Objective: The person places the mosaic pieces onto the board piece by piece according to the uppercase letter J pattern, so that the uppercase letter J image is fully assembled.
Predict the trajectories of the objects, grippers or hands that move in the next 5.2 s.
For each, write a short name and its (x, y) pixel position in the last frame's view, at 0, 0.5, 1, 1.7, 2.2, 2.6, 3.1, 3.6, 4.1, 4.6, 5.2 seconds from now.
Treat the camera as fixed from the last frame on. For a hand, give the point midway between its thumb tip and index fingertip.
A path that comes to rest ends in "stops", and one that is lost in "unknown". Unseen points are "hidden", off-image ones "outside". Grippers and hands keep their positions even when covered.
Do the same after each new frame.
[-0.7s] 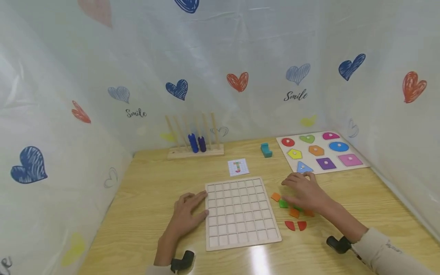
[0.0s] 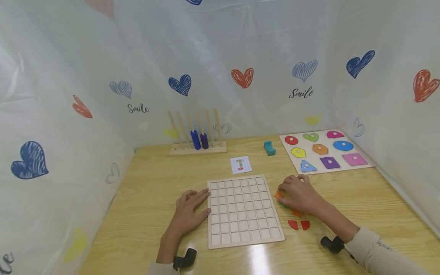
orange square tile: (278, 196) (279, 194) (279, 191) (274, 187) (269, 186) (264, 186) (259, 185) (253, 185) (248, 185) (242, 185) (238, 187)
right hand: (278, 198) (279, 197) (278, 194) (272, 190) (267, 189) (263, 188) (257, 188) (251, 188) (246, 188) (240, 189) (235, 189)

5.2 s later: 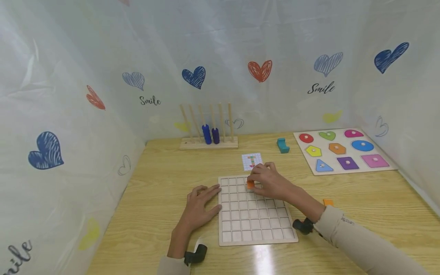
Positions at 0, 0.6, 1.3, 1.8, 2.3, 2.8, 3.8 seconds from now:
orange square tile: (250, 185) (243, 185) (241, 187) stops
right hand: (248, 188) (241, 188) (238, 190) (239, 190) (243, 189) (257, 192) (282, 199)

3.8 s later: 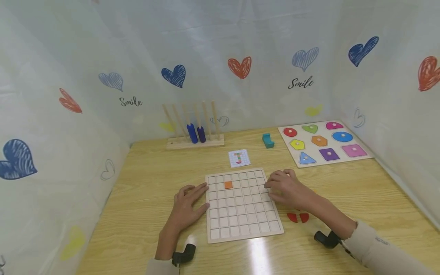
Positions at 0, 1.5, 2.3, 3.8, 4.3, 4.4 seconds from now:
orange square tile: hidden hidden (313, 195) (308, 190) (304, 187) (302, 186)
right hand: (266, 194) (300, 200) (310, 199) (309, 194) (303, 192) (302, 191)

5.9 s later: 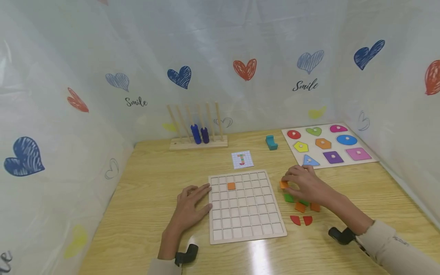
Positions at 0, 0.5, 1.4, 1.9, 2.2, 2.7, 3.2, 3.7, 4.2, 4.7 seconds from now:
orange square tile: (284, 185) (280, 184) (272, 183) (270, 183) (267, 183) (263, 183) (258, 183) (254, 183) (250, 183) (248, 184)
right hand: (283, 189) (279, 188) (271, 187) (268, 186) (266, 186) (262, 186) (257, 186) (252, 186) (249, 186) (248, 186)

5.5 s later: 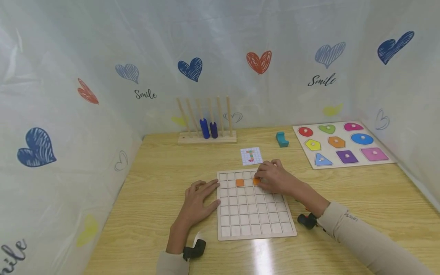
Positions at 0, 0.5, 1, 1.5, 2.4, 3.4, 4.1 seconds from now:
green square tile: (300, 200) (300, 200) (300, 200) (300, 198) (301, 197) (300, 195) (293, 191)
right hand: (256, 183) (258, 182) (274, 185) (287, 191) (298, 199) (298, 198) (291, 193)

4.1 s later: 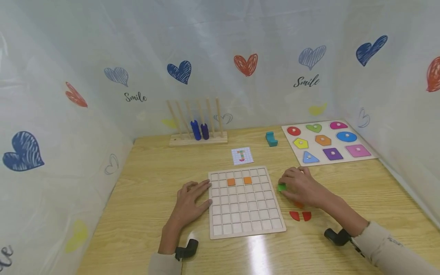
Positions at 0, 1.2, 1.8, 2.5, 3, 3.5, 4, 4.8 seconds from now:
green square tile: (281, 188) (270, 184) (265, 182) (259, 181) (256, 181) (251, 181) (247, 181) (241, 180)
right hand: (280, 191) (269, 186) (263, 185) (257, 184) (254, 184) (248, 184) (245, 184) (238, 183)

